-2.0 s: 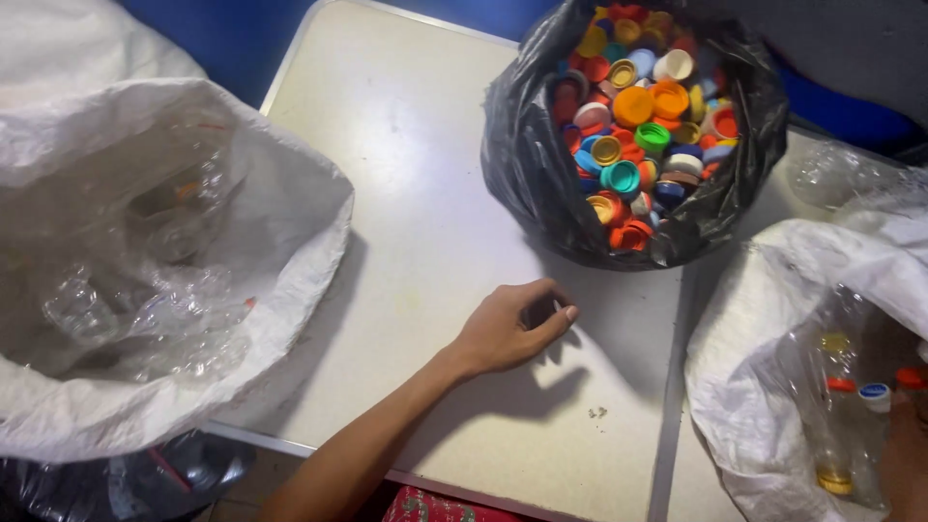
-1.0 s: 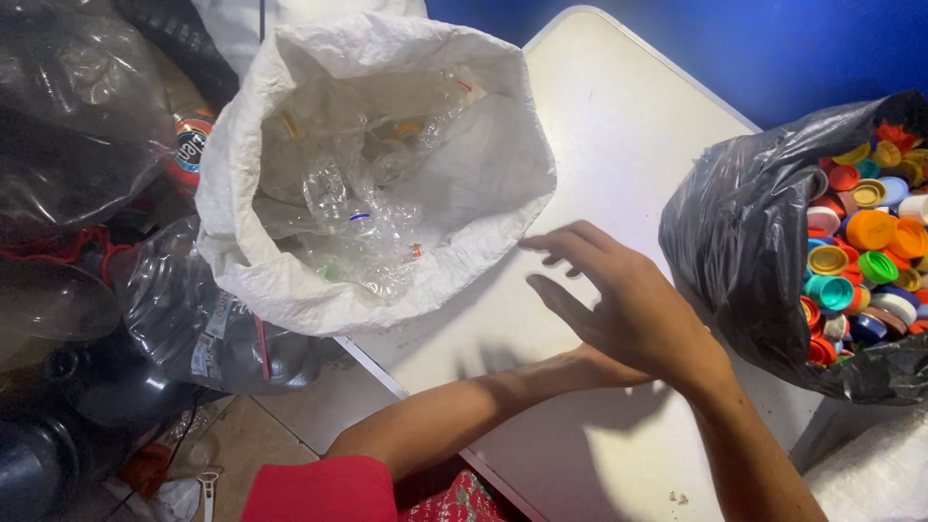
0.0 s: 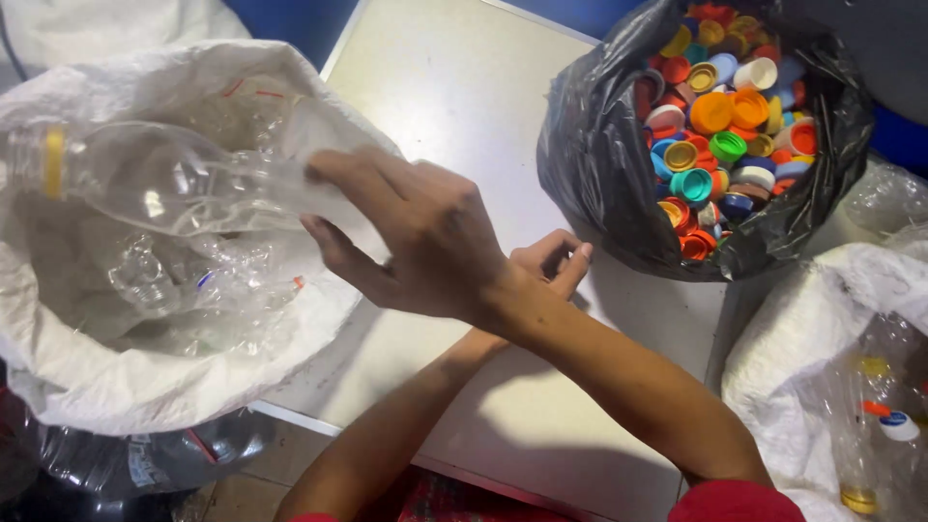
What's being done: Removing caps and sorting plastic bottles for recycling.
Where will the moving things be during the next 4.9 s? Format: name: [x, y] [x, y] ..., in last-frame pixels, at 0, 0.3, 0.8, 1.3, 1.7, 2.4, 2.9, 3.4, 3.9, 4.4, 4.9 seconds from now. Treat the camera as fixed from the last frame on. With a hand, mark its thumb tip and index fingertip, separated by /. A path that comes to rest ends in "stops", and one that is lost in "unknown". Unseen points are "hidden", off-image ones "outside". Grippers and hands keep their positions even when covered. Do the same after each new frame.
clear bottle with yellow neck ring: [167, 177] [546, 255] [551, 283] [562, 306] [572, 310] [570, 311] [569, 313] [568, 352] [555, 364] stops
yellow ribbed bottle cap: [674, 215] [674, 215] [674, 215] [674, 215] [674, 215] [670, 197] [728, 258] [677, 289] [645, 318] [641, 324] [715, 288]
left hand: [589, 259]/[586, 266] [508, 237]/[550, 230] [541, 240]/[570, 249] [573, 260]/[588, 257] [586, 269]/[594, 263] [588, 280]/[596, 273] [590, 287]/[596, 278] [596, 302]/[628, 300] [603, 315]/[620, 340] [596, 320]/[620, 348] [600, 321]/[627, 340]
right hand: [314, 226]/[315, 174] [565, 291]/[572, 270] [649, 298]/[643, 296] [760, 156]/[784, 130] [747, 155]/[770, 126] [681, 224]/[681, 191] [747, 283]/[731, 263] [664, 313]/[688, 280] [659, 335]/[635, 302] [652, 332]/[630, 307] [709, 306]/[714, 266]

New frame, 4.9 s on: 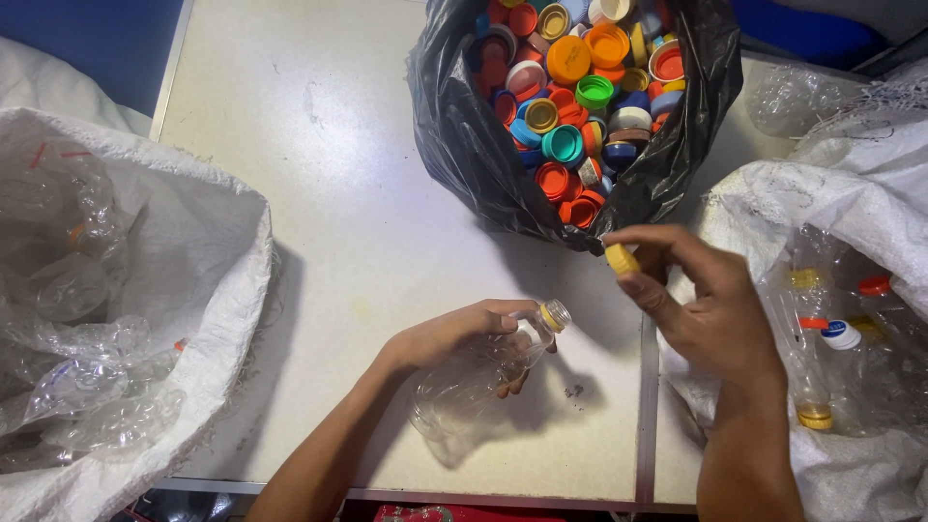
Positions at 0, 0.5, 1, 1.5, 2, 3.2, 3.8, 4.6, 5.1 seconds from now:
clear bottle with yellow neck ring: [481, 374] [487, 377] [489, 377] [484, 374] [485, 376] [484, 366] [481, 361] [480, 385] [465, 386]
yellow ribbed bottle cap: [622, 261] [605, 150] stops
black bottle cap: hidden hidden hidden [678, 76] [643, 106] [572, 196] stops
gold bottle cap with printed code: hidden hidden hidden hidden hidden [647, 167] [568, 313] [571, 341] [563, 346]
left hand: [513, 322]/[556, 329] [518, 328]/[559, 334] [517, 329]/[556, 340] [517, 326]/[555, 331] [515, 327]/[555, 334] [513, 318]/[552, 333] [488, 342]/[549, 330] [527, 358]/[546, 370] [521, 342]/[541, 379]
right hand: [617, 283]/[618, 238] [642, 107]/[654, 82] [640, 94]/[646, 82] [691, 83]/[686, 71] [636, 129]/[658, 77] [637, 188]/[665, 134] [575, 345]/[553, 290] [588, 369]/[569, 323] [592, 367]/[561, 325]

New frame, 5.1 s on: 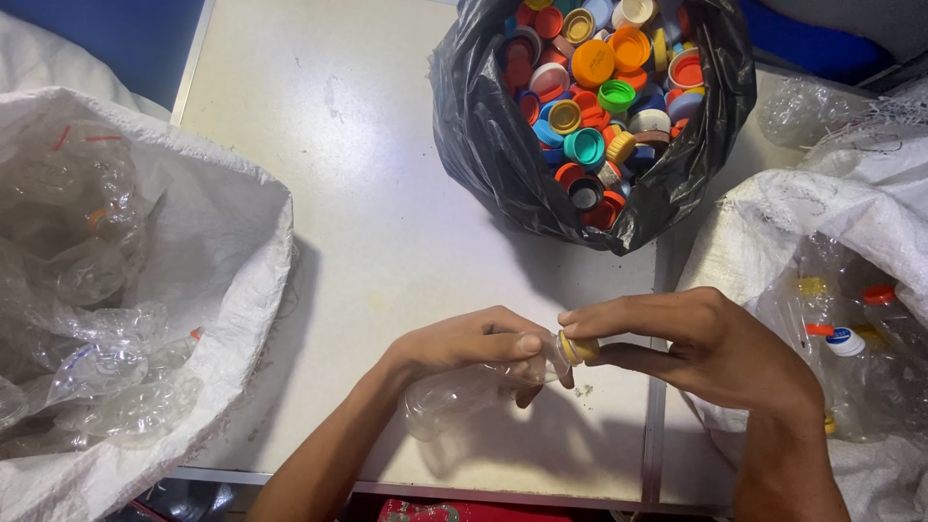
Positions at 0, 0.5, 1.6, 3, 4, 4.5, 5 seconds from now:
clear bottle with yellow neck ring: [478, 384] [475, 379] [537, 328] hidden hidden hidden hidden
gold bottle cap with printed code: [579, 345] [571, 327] [592, 311] hidden hidden hidden hidden
left hand: [537, 341]/[554, 378] [532, 345]/[553, 360] [565, 349]/[539, 289] [558, 335]/[562, 276] [506, 266]/[505, 251] [448, 232]/[462, 231] [453, 244]/[460, 234]
right hand: [607, 367]/[577, 324] [567, 356]/[571, 322] [642, 308]/[580, 307] [873, 379]/[878, 371] [528, 329]/[522, 306] [145, 316]/[95, 256] [94, 261]/[55, 204]

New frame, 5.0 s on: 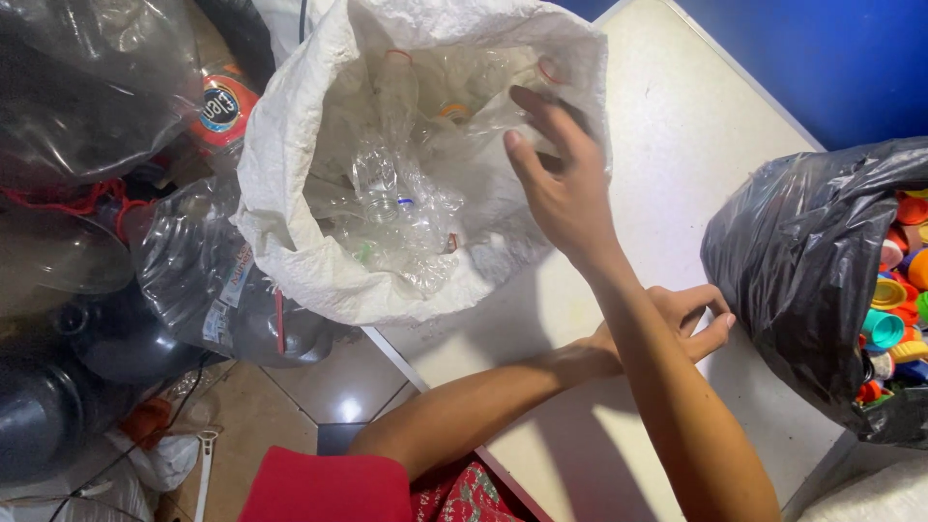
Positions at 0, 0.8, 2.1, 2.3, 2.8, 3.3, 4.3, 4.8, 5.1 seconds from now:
crumpled clear bottle with red neck ring: [510, 96] [705, 382] [675, 345] [683, 344] [701, 350] [702, 355] [673, 422] [695, 424] [691, 430]
left hand: [726, 326]/[722, 320] [775, 338]/[771, 346] [733, 272]/[730, 291] [749, 305]/[741, 312] [753, 289]/[750, 297] [752, 292]/[757, 302] [789, 435]/[772, 454] [800, 479]/[742, 437] [785, 493]/[713, 450]
right hand: [503, 146]/[509, 93] [742, 376]/[755, 333] [671, 392]/[757, 365] [655, 380]/[737, 356] [729, 396]/[742, 380] [731, 412]/[723, 392] [735, 452]/[801, 445] [722, 491]/[747, 434] [725, 484]/[717, 453]

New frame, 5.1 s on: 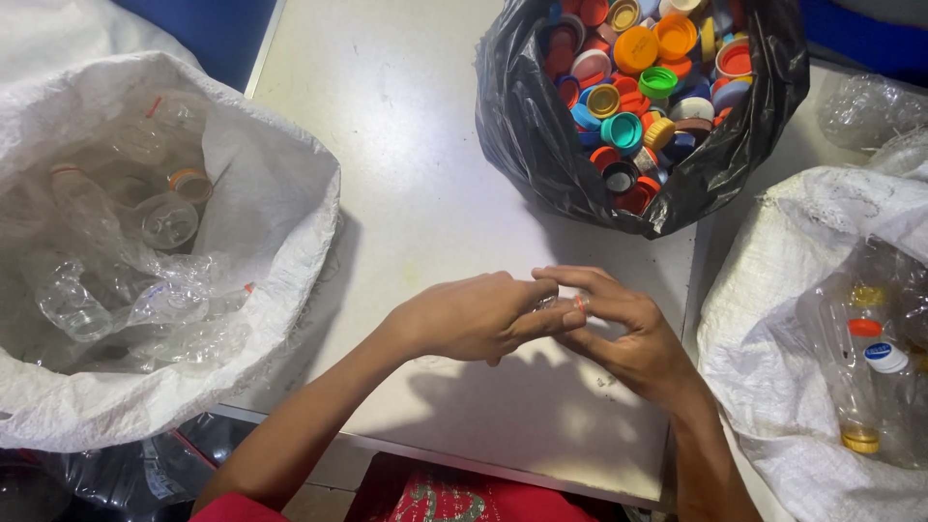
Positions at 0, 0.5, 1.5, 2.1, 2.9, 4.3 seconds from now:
crumpled clear bottle with red neck ring: [539, 307] [542, 323] [523, 307] [528, 312] [533, 348] [498, 335]
left hand: [572, 321]/[544, 316] [579, 361]/[534, 334] [521, 284]/[512, 272] [525, 275]/[524, 247] [531, 391]/[492, 341] [520, 273]/[548, 309]
right hand: [555, 340]/[544, 318] [575, 354]/[562, 354] [548, 380]/[547, 304] [566, 376]/[543, 339] [552, 383]/[553, 363] [702, 136]/[704, 115]

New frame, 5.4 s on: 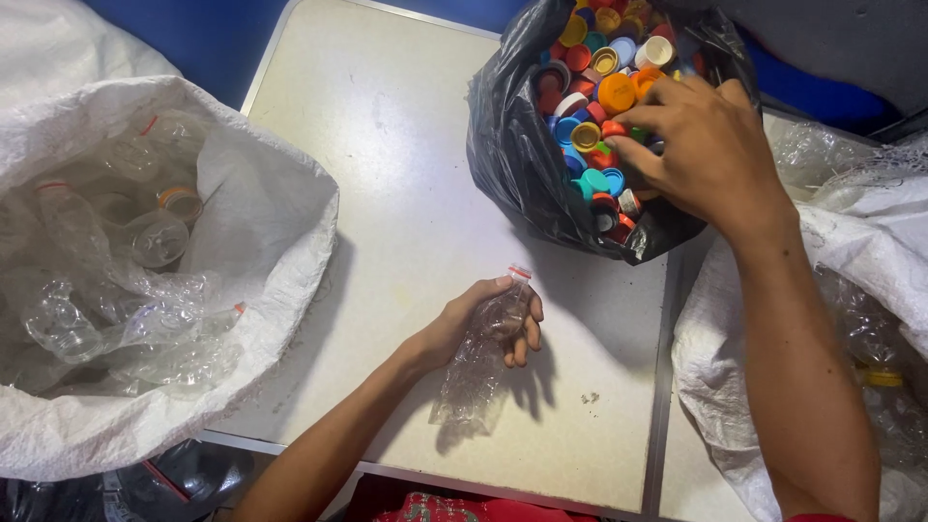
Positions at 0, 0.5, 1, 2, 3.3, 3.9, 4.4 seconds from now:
crumpled clear bottle with red neck ring: [481, 352] [483, 351] [482, 353] [473, 384] [477, 397] [472, 399] [467, 397]
small red-orange bottle cap: hidden [647, 120] [645, 150] [553, 319] [570, 357] [563, 366] [562, 355]
left hand: [505, 279]/[536, 318] [507, 281]/[538, 317] [508, 282]/[539, 317] [529, 328]/[552, 362] [547, 362]/[564, 390] [546, 356]/[548, 393] [539, 357]/[560, 386]
right hand: [612, 148]/[625, 122] [642, 137]/[669, 138] [640, 168]/[649, 153] [564, 340]/[550, 305] [574, 377]/[567, 357] [548, 375]/[578, 372] [569, 379]/[571, 353]

